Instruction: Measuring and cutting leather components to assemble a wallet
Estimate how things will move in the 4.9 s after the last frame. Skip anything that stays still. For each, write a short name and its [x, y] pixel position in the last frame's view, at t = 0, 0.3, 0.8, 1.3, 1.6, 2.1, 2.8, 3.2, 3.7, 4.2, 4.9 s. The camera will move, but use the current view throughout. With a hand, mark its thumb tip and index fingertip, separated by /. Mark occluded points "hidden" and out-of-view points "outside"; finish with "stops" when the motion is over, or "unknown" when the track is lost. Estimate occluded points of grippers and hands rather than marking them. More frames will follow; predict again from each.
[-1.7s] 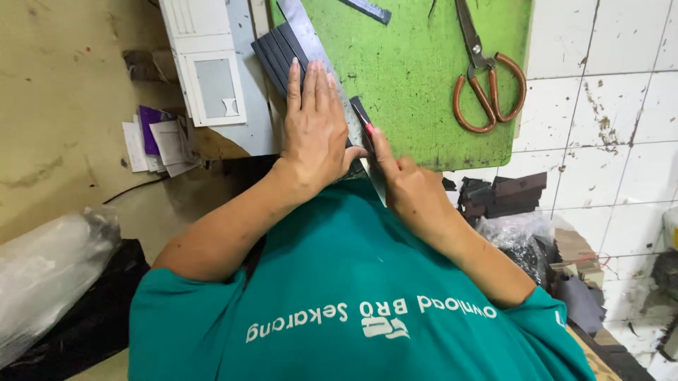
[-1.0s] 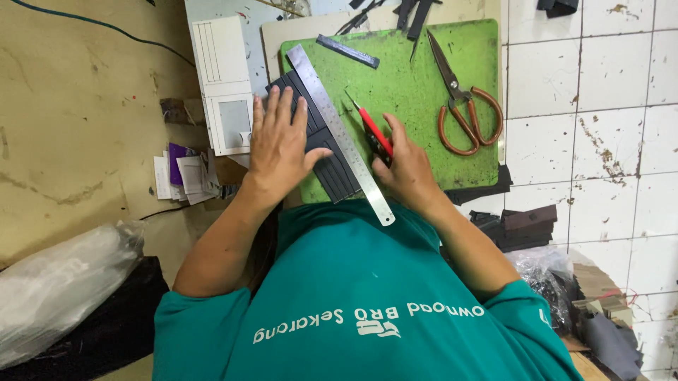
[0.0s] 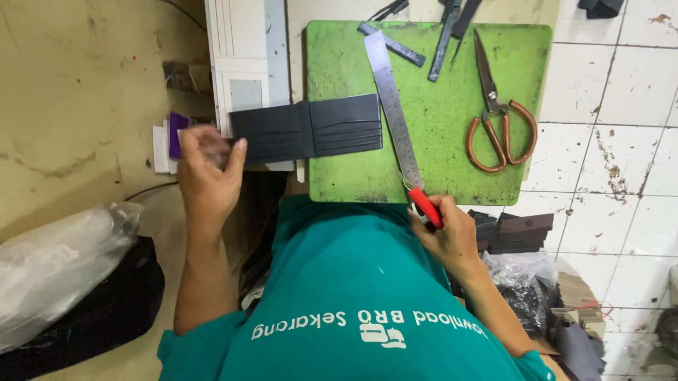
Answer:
black leather wallet: [307, 129] [309, 129] [293, 145] [297, 141] [297, 140] [300, 142] [300, 140] [296, 141] stops
steel ruler: [394, 114] [393, 114] [360, 118] stops
red utility knife: [423, 204] [417, 208] [378, 201] [379, 194] [379, 192] [374, 190] [411, 183] [385, 109] [378, 97] [376, 97] [386, 162]
left hand: [247, 143]/[217, 131] [351, 157]/[347, 105] [361, 145]/[353, 110] [364, 146]/[356, 108] [364, 144]/[357, 107] [368, 150]/[356, 104] [373, 156]/[357, 103] stops
right hand: [409, 217]/[423, 205] [412, 213]/[422, 183] [388, 212]/[388, 186] [388, 212]/[383, 182] [388, 212]/[385, 182] [375, 215]/[385, 184] [403, 207]/[410, 184] [392, 166]/[395, 125] [388, 157]/[392, 112] [385, 152]/[389, 112] [402, 218]/[393, 183]

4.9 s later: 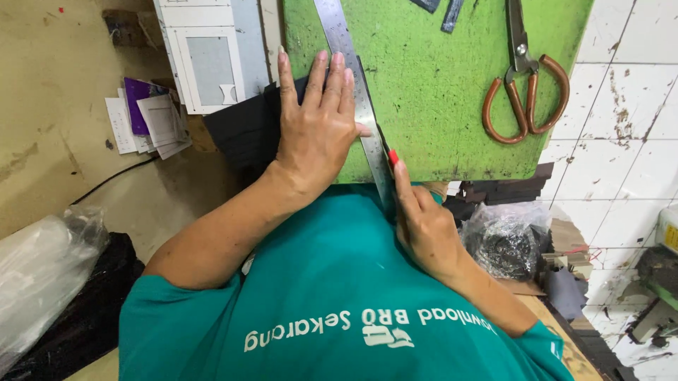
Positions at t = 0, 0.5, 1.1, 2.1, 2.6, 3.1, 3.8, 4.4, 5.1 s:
black leather wallet: [278, 122] [280, 124] [281, 123] [291, 124] [351, 131] [281, 88] [293, 134] [303, 129] [305, 138]
steel ruler: [360, 103] [365, 126] [372, 116] [403, 79] hidden hidden hidden hidden hidden
red utility knife: [393, 158] [392, 112] [400, 171] [442, 128] [506, 196] stops
scissors with brown handles: [522, 62] [522, 62] [522, 62] [522, 62] [522, 62] [524, 79] [427, 175] [431, 183] [431, 190]
left hand: [371, 130]/[352, 68] [372, 129]/[352, 69] [370, 136]/[352, 77] [338, 102]/[326, 81] [369, 186]/[386, 209] [332, 105]/[326, 90] [361, 142]/[367, 143] [364, 141]/[380, 149] [367, 155]/[386, 163]
right hand: [407, 204]/[399, 168] [389, 151]/[400, 99] [410, 215]/[400, 176] [423, 138]/[455, 97] [403, 139]/[408, 145] [512, 118]/[539, 77] [424, 230]/[399, 178] [438, 240]/[396, 175] [465, 257]/[393, 186]

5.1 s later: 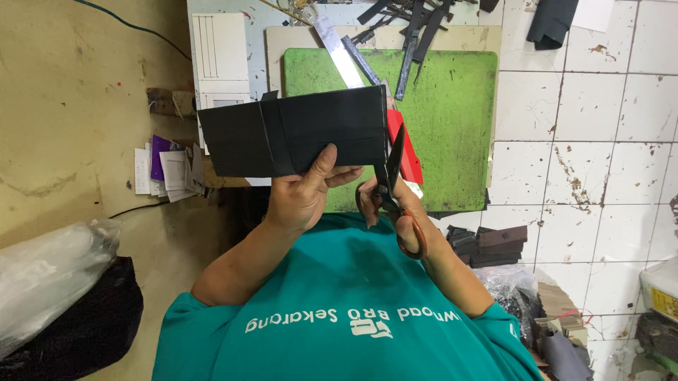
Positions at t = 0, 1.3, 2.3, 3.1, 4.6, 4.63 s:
black leather wallet: [293, 132] [287, 136] [296, 146] [306, 150] stops
scissors with brown handles: [389, 196] [388, 186] [389, 176] [399, 167] [400, 173] [400, 173]
left hand: [334, 147]/[345, 148] [331, 147]/[343, 145] [346, 154]/[355, 148] [348, 164]/[356, 156] [340, 184]/[346, 180] [340, 184]/[347, 180]
right hand: [410, 229]/[359, 191] [377, 216]/[364, 182] [378, 198]/[367, 183] [392, 183]/[376, 181] [398, 199]/[377, 161] [397, 199]/[377, 163]

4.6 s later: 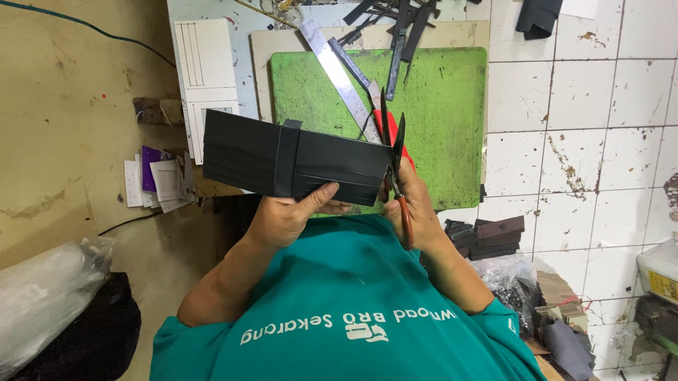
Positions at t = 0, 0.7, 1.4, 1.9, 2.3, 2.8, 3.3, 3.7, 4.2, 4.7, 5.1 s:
black leather wallet: [293, 160] [292, 159] [290, 159] [284, 149] [280, 140] [282, 136] [319, 157] [338, 195] stops
scissors with brown handles: [394, 175] [393, 174] [396, 178] [400, 182] [398, 182] [413, 183] [386, 171] [396, 166] [399, 171] stops
left hand: [334, 189]/[341, 184] [337, 189]/[342, 187] [330, 195]/[336, 188] [313, 190]/[324, 190] [305, 188]/[316, 183] [307, 198]/[320, 185] [330, 170]/[322, 129] [339, 210]/[346, 167] [342, 217]/[351, 168] stops
right hand: [393, 203]/[371, 166] [391, 203]/[370, 171] [395, 206]/[381, 190] [397, 215]/[382, 188] [398, 218]/[380, 183] [418, 205]/[387, 178] [371, 194]/[368, 175] [398, 191]/[381, 128] [394, 193]/[378, 138] [388, 192]/[382, 125] [391, 194]/[384, 126]

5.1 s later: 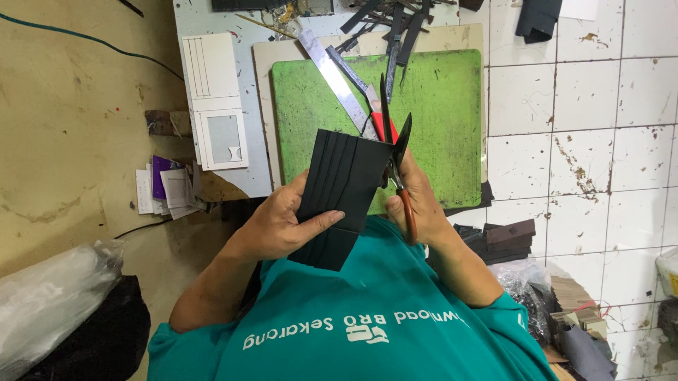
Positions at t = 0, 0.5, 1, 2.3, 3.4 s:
black leather wallet: [338, 198] [337, 198] [339, 198] [325, 198] [273, 106]
scissors with brown handles: [394, 169] [393, 168] [398, 168] [403, 178] [444, 123]
left hand: [340, 215]/[350, 171] [340, 214]/[350, 167] [341, 214]/[352, 166] [325, 218]/[342, 175] [285, 103]/[250, 35]
right hand: [387, 191]/[380, 127] [392, 195]/[369, 151] [399, 190]/[375, 123] [401, 209]/[384, 187] [433, 135]/[446, 113]

